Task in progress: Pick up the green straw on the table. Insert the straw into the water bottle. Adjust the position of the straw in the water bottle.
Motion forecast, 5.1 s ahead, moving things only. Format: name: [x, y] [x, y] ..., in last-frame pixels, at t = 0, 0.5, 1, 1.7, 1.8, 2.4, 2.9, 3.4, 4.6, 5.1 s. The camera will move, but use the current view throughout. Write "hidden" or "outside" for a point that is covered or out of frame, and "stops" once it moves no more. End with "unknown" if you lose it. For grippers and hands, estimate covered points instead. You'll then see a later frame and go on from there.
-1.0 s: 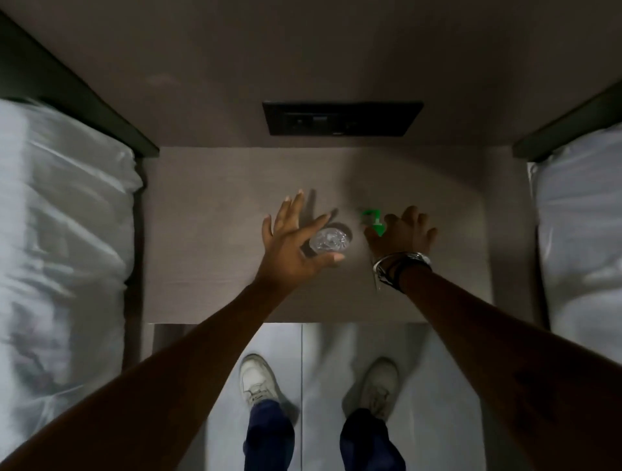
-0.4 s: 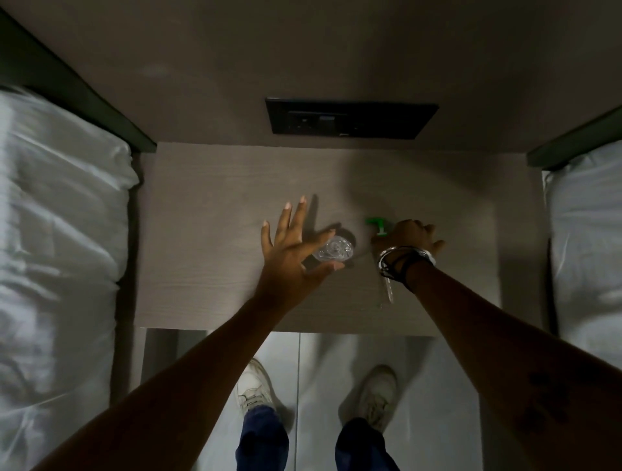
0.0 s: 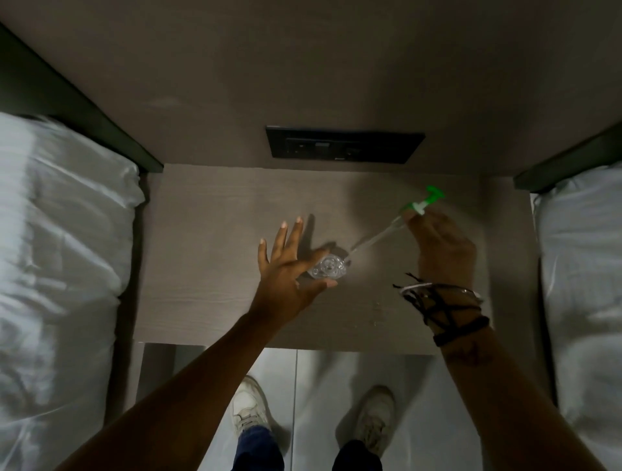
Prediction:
green pump top with clear straw: [372, 244] [368, 228] [329, 261] [330, 261] [331, 261] [334, 268] [331, 264] [328, 261] [337, 263] [338, 262]

